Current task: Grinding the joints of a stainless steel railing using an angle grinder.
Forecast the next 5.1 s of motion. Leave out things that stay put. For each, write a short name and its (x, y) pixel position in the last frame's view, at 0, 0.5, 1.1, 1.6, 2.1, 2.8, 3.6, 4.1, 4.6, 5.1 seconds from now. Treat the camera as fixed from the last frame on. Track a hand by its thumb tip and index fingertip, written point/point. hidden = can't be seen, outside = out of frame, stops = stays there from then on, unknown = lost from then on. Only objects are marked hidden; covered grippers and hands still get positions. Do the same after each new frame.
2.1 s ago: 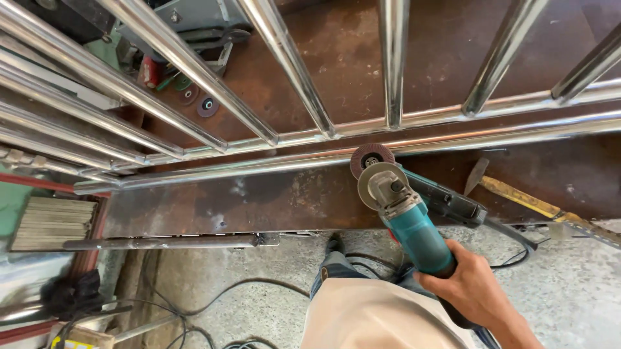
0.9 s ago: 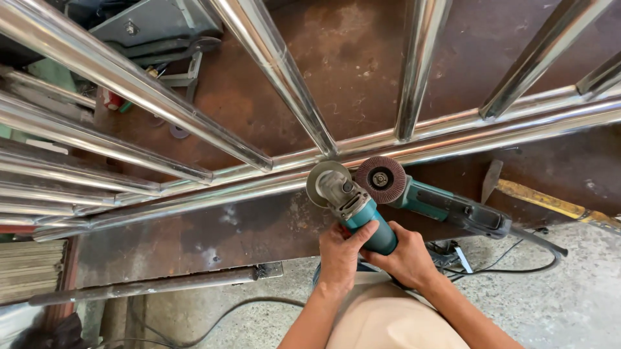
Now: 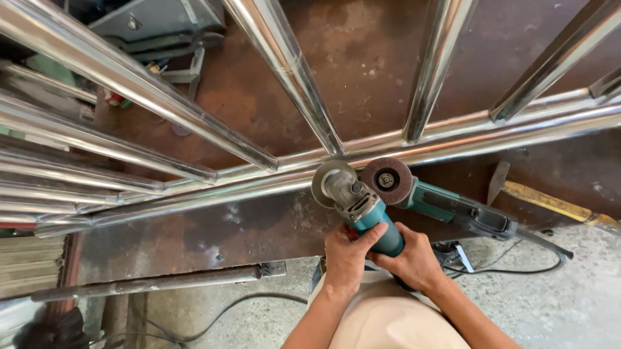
teal angle grinder with grey disc: (371, 218) (375, 218) (378, 215) (379, 211) (378, 208) (374, 209) (379, 211) (412, 210) (429, 209) (426, 208)
left hand: (381, 232)/(373, 218) (386, 231)/(378, 217) (387, 228)/(382, 217) (382, 226)/(388, 213) (380, 224)/(388, 212) (375, 224)/(383, 215) (385, 223)/(382, 212) (426, 223)/(420, 209) (446, 219)/(438, 204) (444, 219)/(434, 206)
right hand: (375, 259)/(383, 242) (379, 259)/(389, 242) (387, 260)/(404, 240) (391, 258)/(423, 240) (393, 259)/(430, 242) (392, 259)/(424, 243) (392, 256)/(411, 234) (419, 259)/(425, 245) (420, 251)/(427, 243) (420, 251)/(424, 242)

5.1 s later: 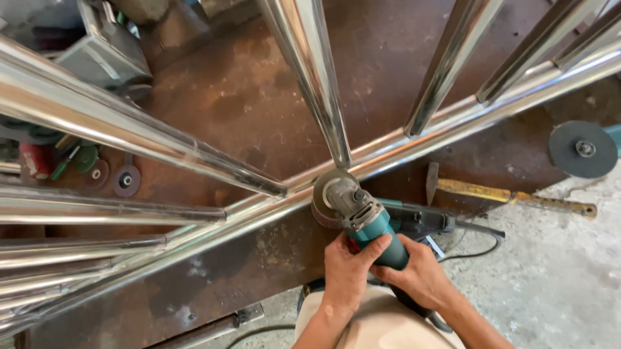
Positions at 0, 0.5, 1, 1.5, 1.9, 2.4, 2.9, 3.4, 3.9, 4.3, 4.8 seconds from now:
teal angle grinder with grey disc: (374, 230) (378, 231) (386, 228) (382, 230) (384, 224) (382, 229) (385, 233) (360, 306) outside (249, 341) (286, 327)
teal angle grinder with maroon flap disc: (404, 217) (404, 217) (404, 217) (404, 217) (404, 217) (404, 217) (404, 217) (404, 217) (350, 225) (264, 272) (256, 279)
yellow-handled hammer: (503, 196) (503, 196) (503, 196) (503, 196) (503, 196) (503, 196) (503, 196) (503, 196) (503, 196) (503, 196) (477, 204)
left hand: (386, 243)/(378, 228) (389, 240)/(378, 230) (393, 241)/(387, 226) (390, 242)/(387, 228) (387, 242)/(389, 231) (383, 246)/(386, 234) (389, 249)/(391, 236) (365, 323)/(362, 295) outside/(267, 339) outside/(247, 320) outside/(277, 307)
right hand: (377, 273)/(381, 260) (381, 272)/(380, 261) (387, 272)/(390, 259) (389, 272)/(399, 261) (390, 272)/(416, 260) (386, 276)/(413, 264) (387, 277)/(406, 263) (376, 254)/(387, 215) (363, 239)/(363, 218) (263, 266)/(271, 248) (453, 213)/(455, 191)

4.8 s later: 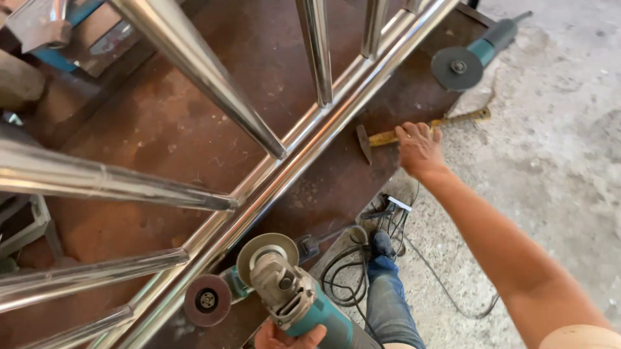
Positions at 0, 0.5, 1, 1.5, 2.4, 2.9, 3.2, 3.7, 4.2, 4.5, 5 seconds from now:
teal angle grinder with grey disc: (310, 313) (344, 258) (362, 208) (340, 200) (338, 199) (334, 203) (332, 207) (332, 209) (331, 216) (333, 214) (335, 212)
yellow-handled hammer: (417, 130) (363, 164) (385, 169) stops
left hand: (318, 332)/(294, 301) (352, 270)/(341, 258) (377, 220)/(366, 206) (352, 216)/(338, 201) (349, 214)/(337, 199) (346, 220)/(335, 205) (344, 222)/(332, 208) (342, 224)/(332, 213) (340, 229)/(332, 223) (340, 224)/(332, 226) (334, 226)/(330, 231)
right hand: (404, 147)/(397, 130) (348, 190)/(347, 176) (342, 240)/(357, 219) (333, 211)/(342, 202) (325, 217)/(343, 203) (326, 219)/(340, 207) (324, 222)/(335, 211) (320, 228)/(332, 213) (319, 242)/(323, 221) (320, 242)/(321, 230) (324, 240)/(322, 230)

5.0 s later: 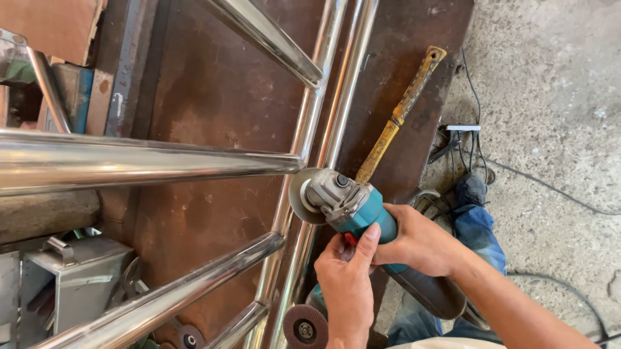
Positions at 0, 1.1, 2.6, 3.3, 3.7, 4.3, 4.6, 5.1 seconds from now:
teal angle grinder with grey disc: (365, 212) (375, 213) (359, 200) (353, 198) (358, 199) (367, 204) (381, 208) (366, 198)
left hand: (370, 233)/(371, 234) (373, 235)/(369, 227) (337, 232)/(358, 212) (338, 231)/(358, 210) (341, 232)/(360, 209) (354, 236)/(369, 215) (351, 230)/(382, 233) (348, 221)/(375, 213)
right hand: (367, 256)/(361, 239) (360, 246)/(367, 217) (336, 216)/(373, 198) (328, 213)/(371, 194) (333, 217)/(375, 198) (341, 222)/(377, 200) (361, 233)/(387, 207) (361, 232)/(369, 188)

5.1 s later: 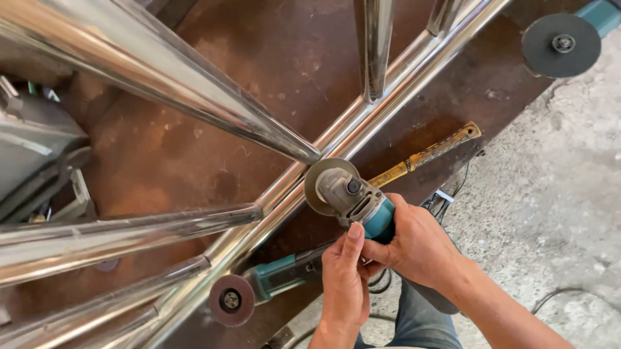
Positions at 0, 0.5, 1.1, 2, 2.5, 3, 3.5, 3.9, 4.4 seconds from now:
teal angle grinder with grey disc: (376, 218) (374, 221) (373, 230) (390, 218) (390, 215) (419, 221) (458, 275) (452, 292) (429, 317)
stainless steel railing: (259, 211) (259, 211) (259, 211) (259, 211) (259, 211) (259, 211) (269, 209) (259, 191) (295, 167)
left hand: (354, 230)/(377, 235) (354, 237)/(379, 235) (353, 249)/(375, 247) (367, 235)/(401, 240) (362, 235)/(401, 241) (336, 241)/(320, 237) (285, 204)/(265, 209) (267, 198)/(251, 199) (281, 199)/(283, 175)
right hand: (357, 244)/(379, 211) (362, 250)/(379, 219) (358, 263)/(373, 220) (381, 249)/(403, 212) (380, 249)/(406, 207) (403, 248)/(419, 229) (448, 276)/(453, 279) (452, 283)/(446, 281) (422, 314)/(422, 299)

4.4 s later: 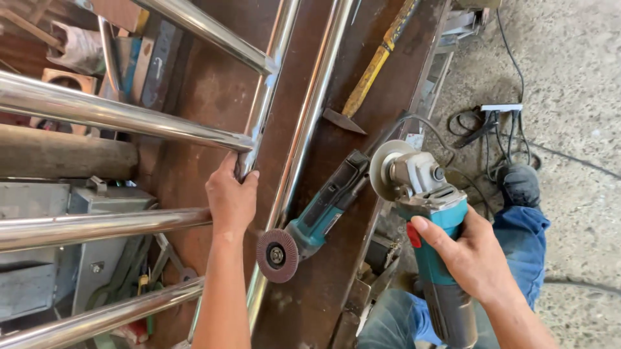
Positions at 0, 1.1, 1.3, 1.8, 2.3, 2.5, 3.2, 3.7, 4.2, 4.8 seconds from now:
teal angle grinder with grey disc: (435, 228) (394, 206) (382, 202) (356, 188) (323, 191) (324, 191) (331, 178) (323, 186) stops
stainless steel railing: (249, 144) (251, 140) (256, 128) stops
left hand: (253, 175)/(247, 155) (232, 216)/(217, 215) (244, 218)/(237, 222) (278, 183)/(279, 181) (292, 197)/(317, 206) (293, 196)/(318, 204) (301, 185)/(327, 191) (291, 189)/(319, 194) (294, 202)/(321, 211) (290, 205)/(322, 200)
right hand: (420, 226)/(426, 215) (377, 221)/(385, 210) (366, 209)/(371, 201) (338, 197)/(348, 185) (304, 204)/(318, 191) (305, 204)/(317, 189) (312, 193)/(325, 180) (309, 198)/(327, 176) (303, 207)/(328, 179) (300, 210)/(323, 179)

